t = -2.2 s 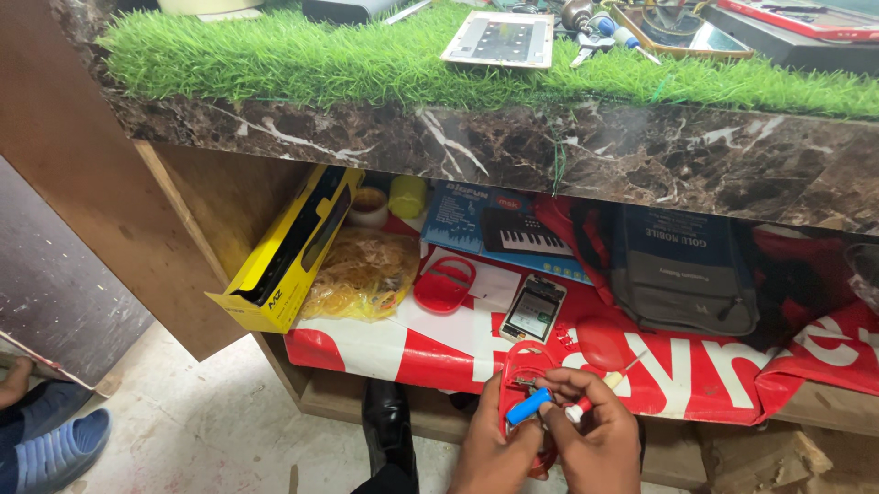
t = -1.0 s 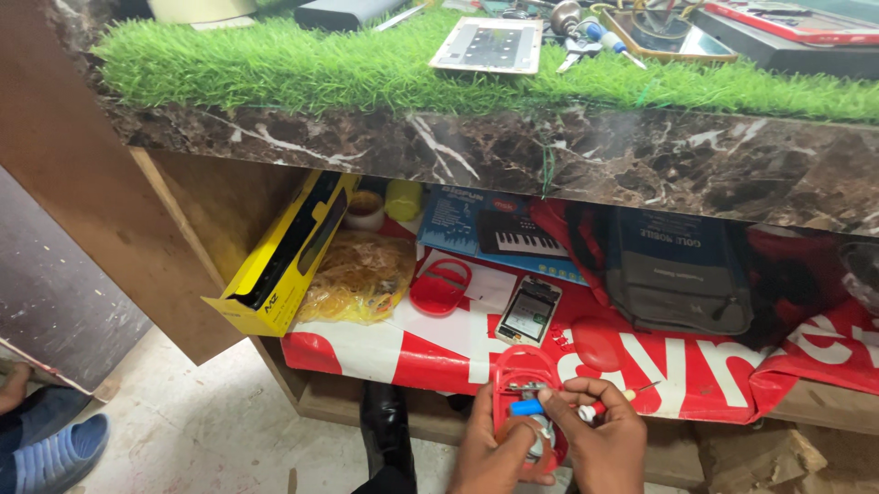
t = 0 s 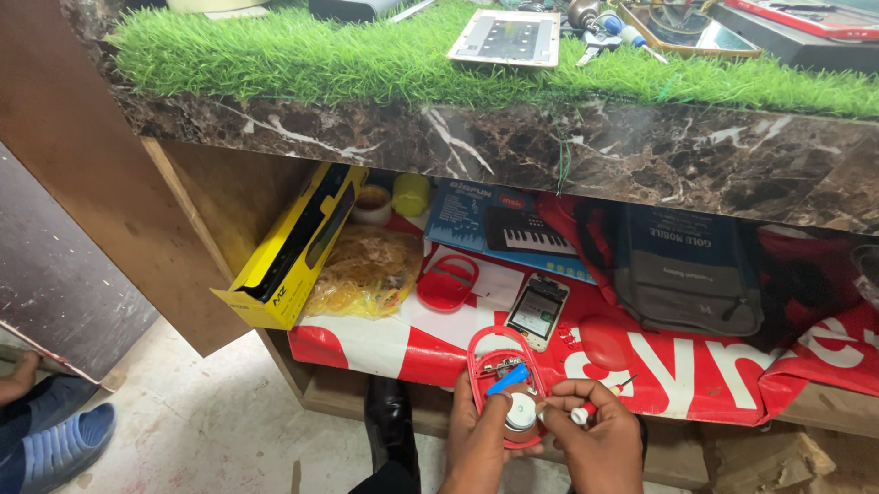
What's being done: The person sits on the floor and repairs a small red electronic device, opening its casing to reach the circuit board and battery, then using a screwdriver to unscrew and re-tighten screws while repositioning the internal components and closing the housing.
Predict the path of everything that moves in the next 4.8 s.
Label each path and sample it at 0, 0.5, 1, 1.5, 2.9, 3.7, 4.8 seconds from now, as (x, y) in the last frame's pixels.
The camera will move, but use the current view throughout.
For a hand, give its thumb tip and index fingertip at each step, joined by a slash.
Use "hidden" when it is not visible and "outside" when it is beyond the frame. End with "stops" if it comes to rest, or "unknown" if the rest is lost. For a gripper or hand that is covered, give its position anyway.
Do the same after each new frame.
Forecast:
red device housing with circuit board and blue battery: (505, 387) (507, 387) (506, 391) (500, 395) (511, 406) (504, 387) (544, 390)
red screwdriver with white cap: (597, 403) (596, 398) (591, 400) (578, 407) (591, 402) (670, 390) hidden
left hand: (502, 390)/(496, 366) (506, 393)/(494, 360) (502, 390)/(493, 362) (502, 395)/(493, 369) (524, 407)/(513, 381) (509, 384)/(501, 363) (549, 388)/(539, 367)
right hand: (546, 409)/(554, 392) (544, 405)/(551, 390) (538, 414)/(546, 396) (532, 422)/(538, 405) (536, 410)/(548, 385) (658, 369)/(644, 354) (560, 366)/(570, 353)

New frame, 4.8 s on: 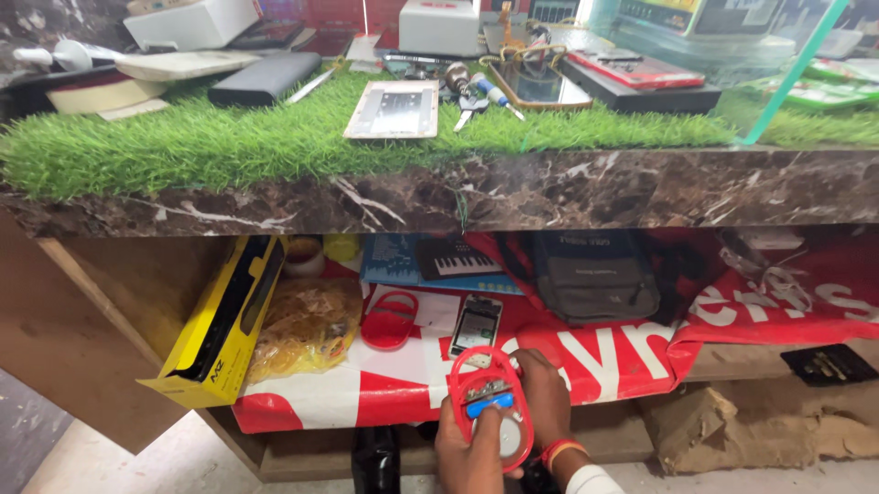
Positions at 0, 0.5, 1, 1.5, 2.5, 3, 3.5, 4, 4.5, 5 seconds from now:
red device housing with circuit board and blue battery: (490, 406) (483, 406) (490, 434) (505, 418) (464, 415) (474, 409) (482, 416) stops
red screwdriver with white cap: hidden (565, 356) (611, 433) (580, 412) (557, 424) (582, 419) (573, 427) (566, 426) (550, 422) (556, 423)
small red plastic button strip: hidden (550, 349) (555, 363) (561, 379) (531, 385) (539, 394) (516, 405) (521, 400) (517, 406) (511, 402)
left hand: (494, 403)/(483, 385) (485, 405)/(478, 389) (492, 436)/(482, 411) (507, 422)/(498, 403) (467, 413)/(462, 394) (486, 423)/(465, 390) (497, 432)/(477, 397) (497, 431)/(476, 401) (497, 433)/(476, 399) (494, 433)/(471, 393)
right hand: (503, 379)/(510, 364) (544, 347)/(544, 340) (585, 402)/(594, 394) (571, 381)/(572, 368) (540, 407)/(524, 381) (537, 412)/(541, 380) (519, 429)/(526, 400) (524, 420)/(530, 382) (516, 426)/(520, 376) (510, 428)/(517, 400)

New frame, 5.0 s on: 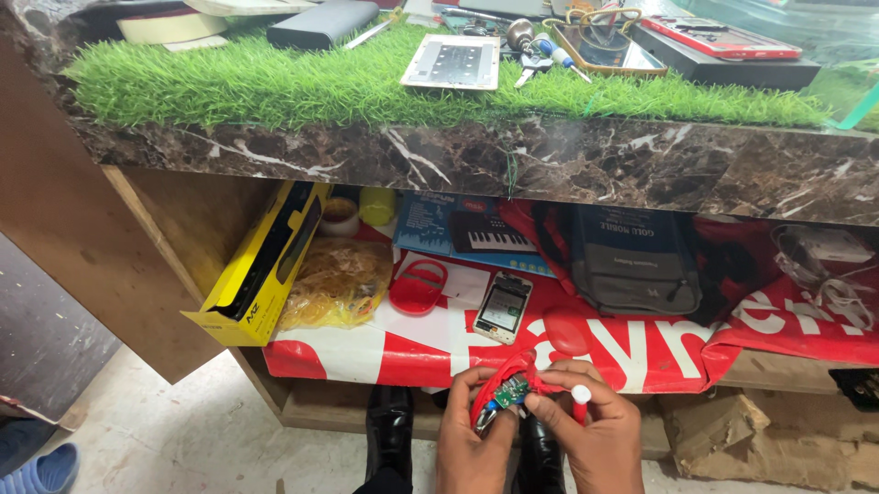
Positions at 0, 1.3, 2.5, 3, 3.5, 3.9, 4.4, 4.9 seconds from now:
red device housing with circuit board and blue battery: (504, 391) (514, 410) (520, 410) (519, 410) (512, 404) stops
small red plastic button strip: (536, 380) (524, 386) (523, 392) (521, 390) (526, 390) stops
left hand: (515, 408)/(495, 366) (523, 422)/(514, 377) (523, 424)/(515, 380) (520, 424)/(513, 381) stops
right hand: (532, 406)/(541, 379) (543, 401)/(540, 386) (545, 410)/(542, 401) (540, 408)/(536, 393) (540, 407)/(543, 384) stops

